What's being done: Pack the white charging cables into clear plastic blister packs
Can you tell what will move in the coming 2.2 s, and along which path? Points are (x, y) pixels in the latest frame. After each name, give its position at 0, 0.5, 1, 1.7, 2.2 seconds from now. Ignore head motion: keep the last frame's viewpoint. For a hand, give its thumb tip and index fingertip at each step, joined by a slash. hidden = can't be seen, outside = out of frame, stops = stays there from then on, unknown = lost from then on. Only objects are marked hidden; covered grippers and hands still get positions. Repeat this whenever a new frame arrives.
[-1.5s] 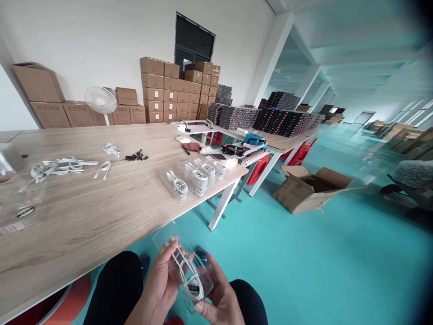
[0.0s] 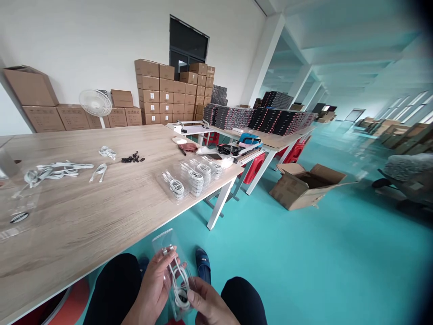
clear plastic blister pack: (174, 274) (180, 279) (179, 278) (178, 267) (181, 269)
coiled white charging cable: (179, 283) (183, 289) (181, 288) (181, 273) (185, 271)
left hand: (176, 249)/(173, 247) (182, 253)/(180, 255) (183, 253)/(180, 255) (175, 245)/(172, 241) (185, 263)/(176, 241)
right hand: (184, 298)/(180, 290) (184, 286)/(184, 276) (179, 281)/(180, 274) (183, 294)/(184, 292) (188, 292)/(185, 282)

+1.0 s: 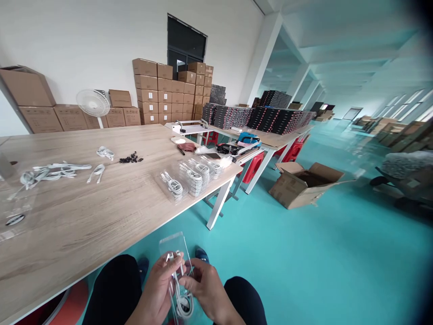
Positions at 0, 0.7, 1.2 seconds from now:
clear plastic blister pack: (179, 279) (177, 268) (181, 269)
coiled white charging cable: (181, 289) (180, 274) (184, 272)
left hand: (183, 253)/(180, 256) (174, 245)/(171, 242) (184, 263)/(175, 241)
right hand: (178, 282)/(180, 275) (182, 295)/(184, 293) (187, 293)/(184, 282)

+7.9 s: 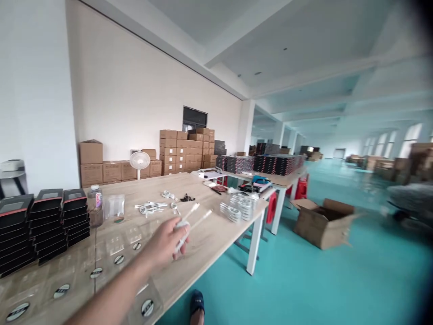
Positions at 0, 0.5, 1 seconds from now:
coiled white charging cable: (184, 231) outside outside

